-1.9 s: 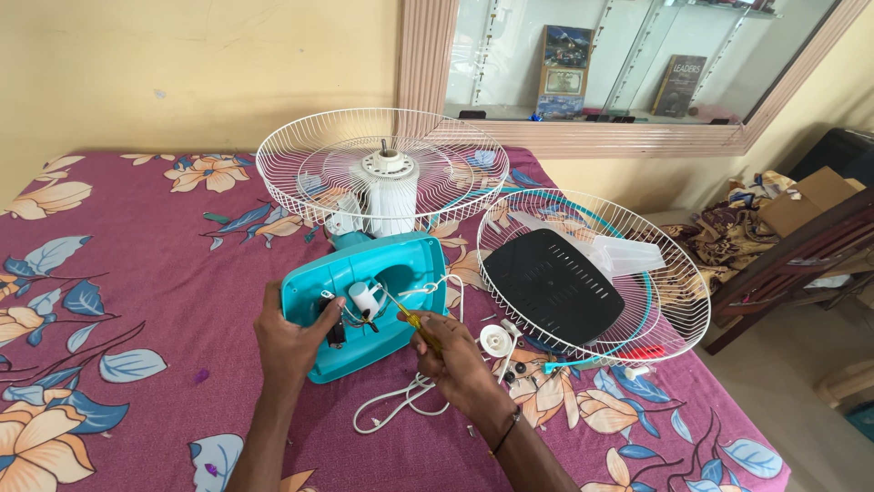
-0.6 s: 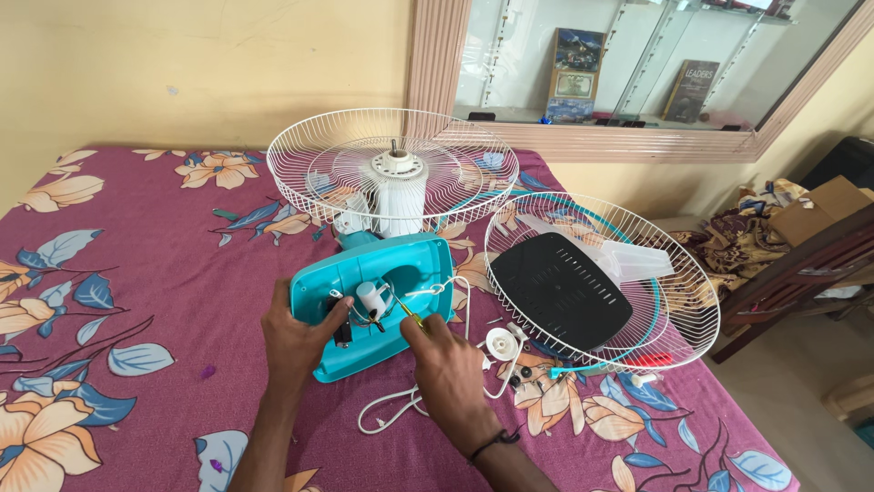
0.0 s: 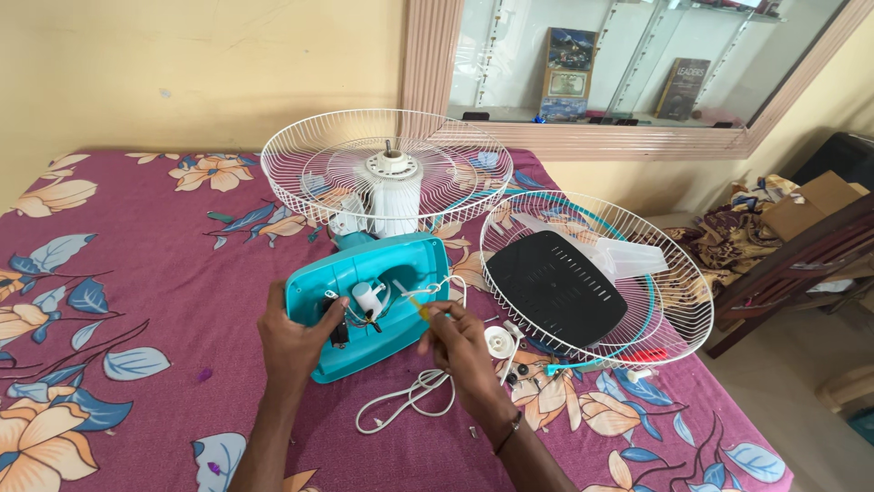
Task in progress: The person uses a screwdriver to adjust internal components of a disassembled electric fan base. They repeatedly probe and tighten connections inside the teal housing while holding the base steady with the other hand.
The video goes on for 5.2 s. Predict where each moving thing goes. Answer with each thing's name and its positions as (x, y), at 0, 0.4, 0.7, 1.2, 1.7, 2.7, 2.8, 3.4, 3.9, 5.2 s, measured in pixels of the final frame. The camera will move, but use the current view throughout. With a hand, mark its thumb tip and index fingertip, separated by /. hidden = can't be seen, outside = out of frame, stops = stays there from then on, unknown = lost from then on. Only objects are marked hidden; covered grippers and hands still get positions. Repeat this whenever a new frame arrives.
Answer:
left hand: (346, 302)/(311, 289) (346, 302)/(312, 290) (348, 303)/(311, 289) (352, 305)/(287, 273) (350, 304)/(301, 283) (337, 308)/(310, 289) (338, 307)/(313, 291) (340, 308)/(313, 292) (340, 309)/(312, 292) (344, 303)/(291, 269)
right hand: (434, 310)/(421, 311) (427, 314)/(417, 324) (425, 316)/(415, 322) (418, 319)/(419, 322) (426, 325)/(410, 318) (426, 323)/(423, 312) (423, 329)/(421, 321) (421, 327)/(418, 321) (416, 336)/(416, 318) (433, 319)/(420, 322)

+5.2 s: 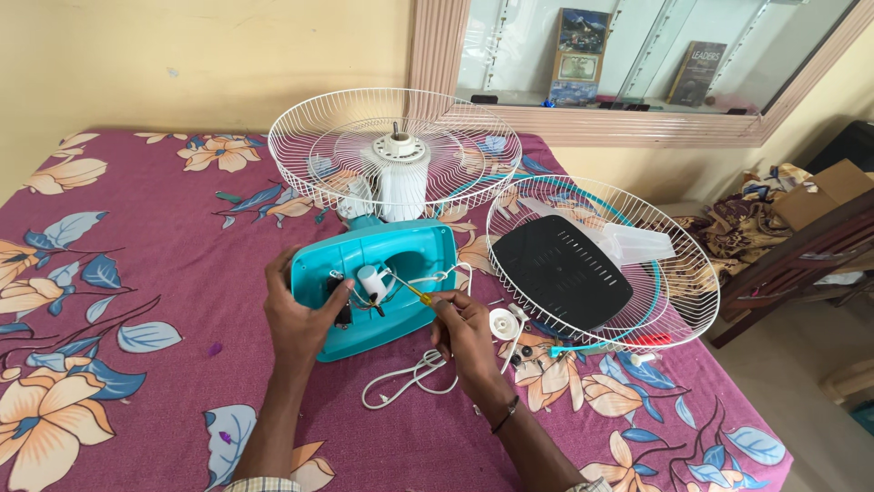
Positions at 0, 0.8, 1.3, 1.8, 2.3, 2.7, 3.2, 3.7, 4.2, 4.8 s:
yellow-handled screwdriver: (425, 298) (424, 299) (424, 287) (431, 296) (434, 296) (433, 296) (435, 279) (436, 292) stops
left hand: (350, 284)/(298, 249) (352, 285)/(311, 263) (353, 287)/(314, 263) (351, 285)/(302, 254) (348, 285)/(302, 256) (350, 286)/(310, 261) stops

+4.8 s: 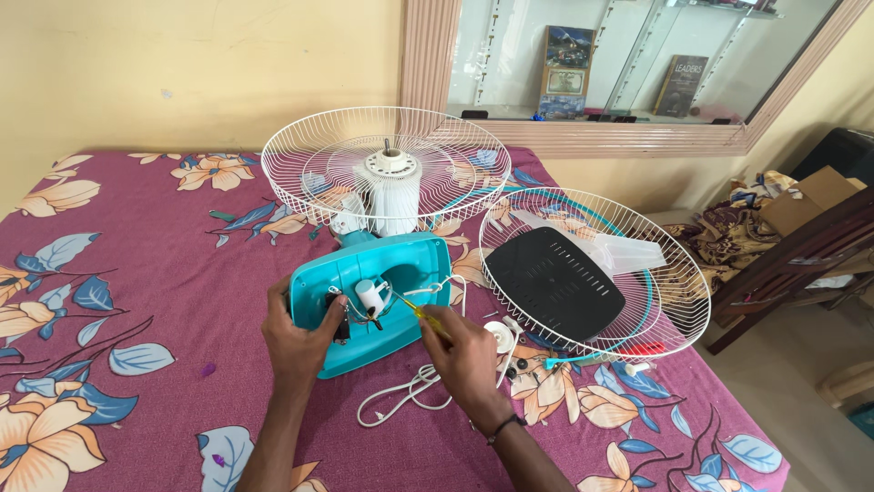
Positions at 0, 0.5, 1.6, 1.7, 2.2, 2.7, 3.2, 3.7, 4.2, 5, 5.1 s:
yellow-handled screwdriver: (421, 313) (426, 311) (399, 370) (402, 368) (417, 359) stops
small metal screw: hidden hidden hidden hidden hidden hidden (416, 292) (426, 310) (415, 319) (417, 327) (425, 332)
left hand: (344, 302)/(303, 277) (344, 301)/(303, 278) (344, 299)/(307, 277) (345, 299)/(309, 277) (349, 298)/(311, 277) (348, 299)/(310, 278) (349, 298)/(288, 272) (424, 331)/(420, 311) (410, 324)/(409, 315) (413, 327)/(415, 319) (420, 334)/(421, 321)
right hand: (420, 321)/(423, 307) (431, 324)/(427, 309) (413, 369)/(403, 360) (413, 362)/(408, 353) (410, 293)/(413, 277) (392, 295)/(395, 288) (437, 288)/(428, 293) (433, 315)/(427, 311) (421, 320)/(412, 318) (424, 331)/(418, 329) (433, 338)/(429, 336)

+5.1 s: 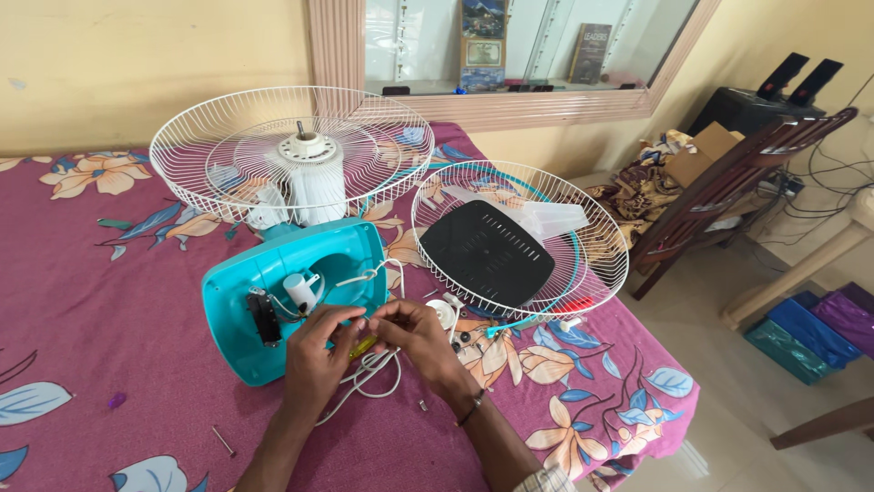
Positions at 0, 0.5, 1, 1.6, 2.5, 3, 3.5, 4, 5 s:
yellow-handled screwdriver: (362, 347) (362, 347) (362, 347) (362, 347) (348, 356) (351, 337) (347, 327) (333, 340) (325, 356)
left hand: (360, 323)/(361, 309) (368, 333)/(369, 318) (359, 339)/(361, 321) (362, 332)/(362, 315) (256, 297)/(177, 281) (284, 316)/(254, 288) (288, 319)/(257, 291) (281, 315)/(259, 291) (286, 315)/(265, 290)
right hand: (376, 325)/(371, 323) (460, 338)/(462, 336) (443, 361)/(447, 358) (440, 345)/(440, 339) (368, 346)/(358, 334) (371, 339)/(368, 329) (362, 335)/(347, 312) (337, 350)/(338, 327) (331, 363)/(327, 349)

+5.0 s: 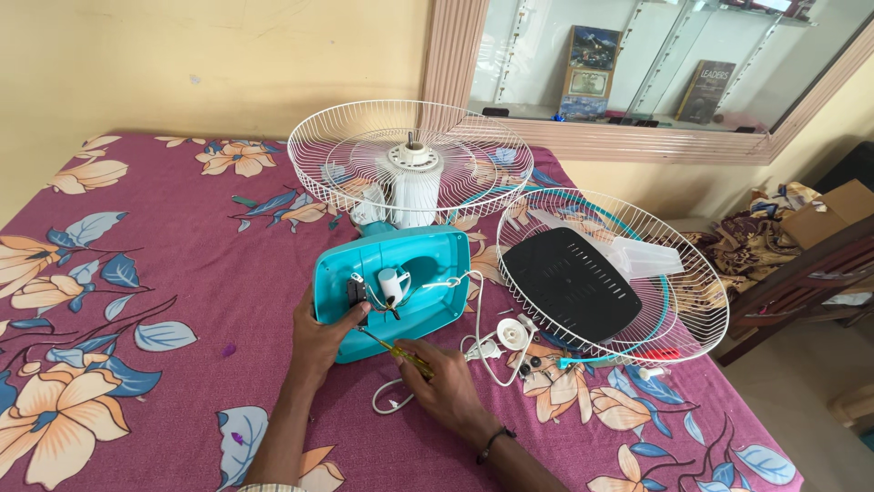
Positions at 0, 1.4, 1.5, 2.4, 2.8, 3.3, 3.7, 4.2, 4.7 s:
yellow-handled screwdriver: (397, 353) (383, 345) (384, 345) (377, 344) (390, 353) (393, 351) (390, 351) (378, 342) (392, 350)
right hand: (401, 360)/(398, 346) (393, 367)/(389, 347) (395, 362)/(389, 344) (399, 374)/(378, 344) (392, 373)/(380, 350) (393, 352)/(391, 333) (393, 357)/(385, 339) stops

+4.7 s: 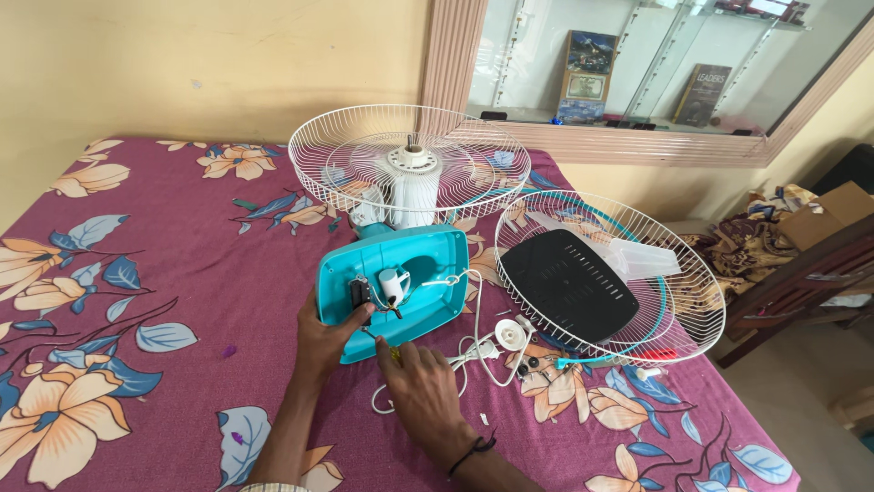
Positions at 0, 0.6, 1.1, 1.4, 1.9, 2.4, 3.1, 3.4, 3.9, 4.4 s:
right hand: (394, 368)/(381, 336) (402, 364)/(385, 343) (399, 358)/(383, 344) (396, 357)/(382, 346) (390, 359)/(381, 348) (397, 374)/(384, 341) (405, 360)/(399, 346) (404, 357)/(399, 347) (395, 359)/(390, 348) (396, 356)/(383, 346)

